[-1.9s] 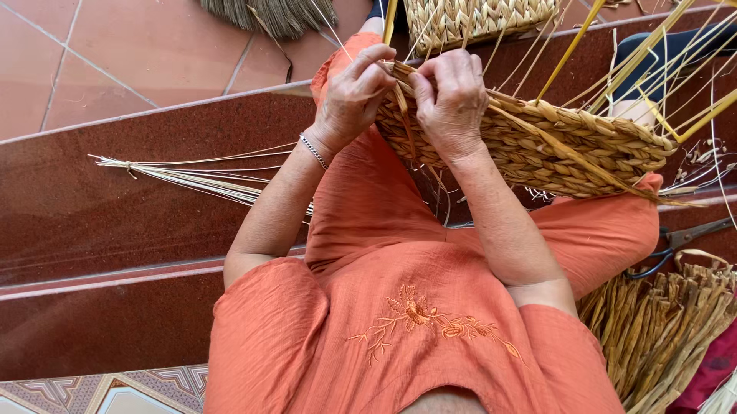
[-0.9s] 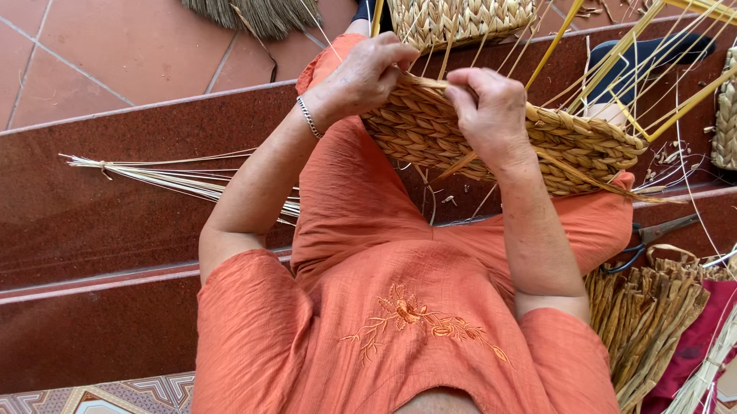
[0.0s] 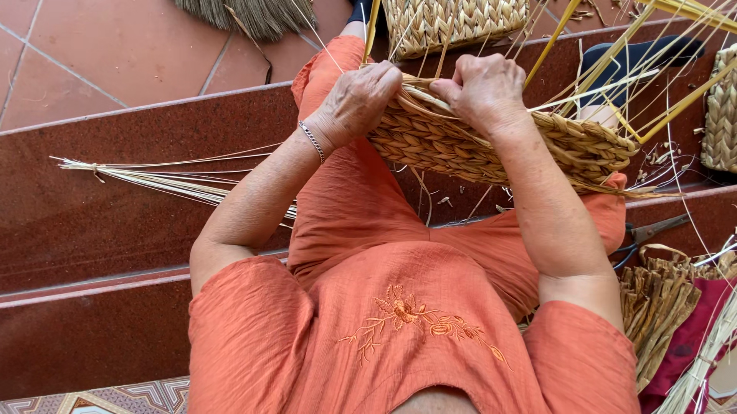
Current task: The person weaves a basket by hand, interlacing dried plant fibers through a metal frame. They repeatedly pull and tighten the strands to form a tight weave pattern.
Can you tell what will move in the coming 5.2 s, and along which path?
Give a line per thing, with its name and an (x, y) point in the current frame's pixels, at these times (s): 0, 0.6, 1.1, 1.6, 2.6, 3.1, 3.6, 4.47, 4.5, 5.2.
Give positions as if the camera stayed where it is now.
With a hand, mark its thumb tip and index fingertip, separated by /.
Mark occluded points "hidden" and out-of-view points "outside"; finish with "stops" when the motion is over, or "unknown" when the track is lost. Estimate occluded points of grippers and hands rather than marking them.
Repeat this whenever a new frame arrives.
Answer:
partly woven basket on yellow metal frame: (489, 138) (495, 132) (509, 135) (516, 135) (512, 143) (511, 139) (512, 137) (491, 135) stops
left hand: (389, 79)/(394, 79) (392, 46)/(402, 31) (404, 69)/(398, 64) (412, 50)/(415, 20) (434, 69)/(435, 64) (415, 68)/(411, 67) (422, 60)/(426, 53) (445, 104)/(425, 91) (443, 101)/(427, 89) (416, 112)/(423, 103)
right hand: (430, 89)/(457, 91) (670, 113)/(683, 91) (439, 93)/(454, 79) (449, 110)/(461, 104) (493, 83)/(510, 82) (439, 84)/(462, 91) (436, 121)/(458, 107) (453, 88)/(473, 90) stops

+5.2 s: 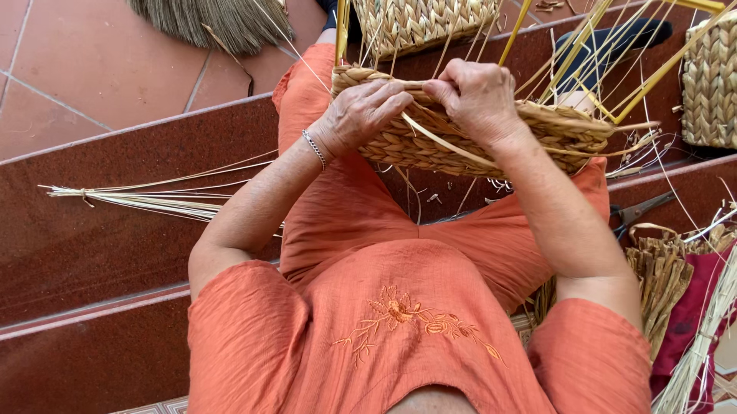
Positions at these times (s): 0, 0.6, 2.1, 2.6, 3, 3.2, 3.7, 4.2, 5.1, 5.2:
partly woven basket on yellow metal frame: (466, 129) (483, 129) (473, 128) (469, 130) (464, 128) (464, 127) (467, 128) stops
left hand: (394, 111)/(400, 102) (422, 60)/(413, 51) (424, 75)/(416, 73) (421, 76)/(415, 71) (432, 63)/(439, 25) (442, 72)/(448, 67) (442, 104)/(449, 84) (435, 95)/(455, 52) (433, 77)/(437, 77) (438, 90)/(441, 87)
right hand: (428, 86)/(446, 87) (432, 100)/(449, 107) (518, 112)/(534, 96) (466, 95)/(498, 104) (461, 120)/(485, 113) (453, 110)/(465, 103) (474, 66)/(475, 70) (493, 96)/(517, 96) (539, 115)/(545, 100) (477, 88)/(486, 73)

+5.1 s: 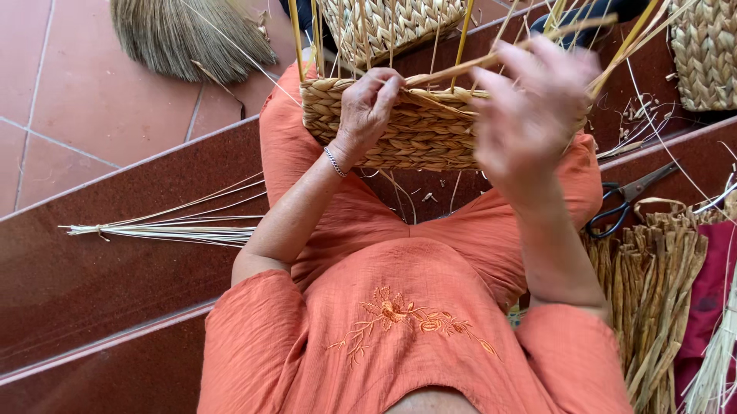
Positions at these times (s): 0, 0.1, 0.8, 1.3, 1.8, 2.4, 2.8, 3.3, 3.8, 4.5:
partly woven basket on yellow metal frame: (443, 124) (438, 126) (433, 130) (421, 122) (442, 119) (449, 117) (438, 119) (436, 116) (439, 114) (442, 118)
long dried plant fiber strand: hidden hidden hidden (602, 258) (614, 203) (553, 197) (534, 106) (561, 138) (586, 127) (554, 81)
left hand: (394, 81)/(399, 80) (401, 92)/(402, 89) (394, 75)/(392, 55) (376, 81)/(376, 77) (391, 73)/(395, 72) (397, 99)/(394, 98) (401, 67)/(398, 66) (398, 64)/(408, 52) (412, 93)/(430, 59) (424, 79)/(427, 68)
right hand: (495, 103)/(496, 88) (435, 85)/(441, 69) (436, 105)/(451, 103) (586, 238)/(588, 238) (606, 208)/(609, 209) (411, 83)/(426, 85) (421, 83)/(430, 76) (460, 93)/(472, 96) (451, 71)/(468, 70) (485, 83)/(505, 79)

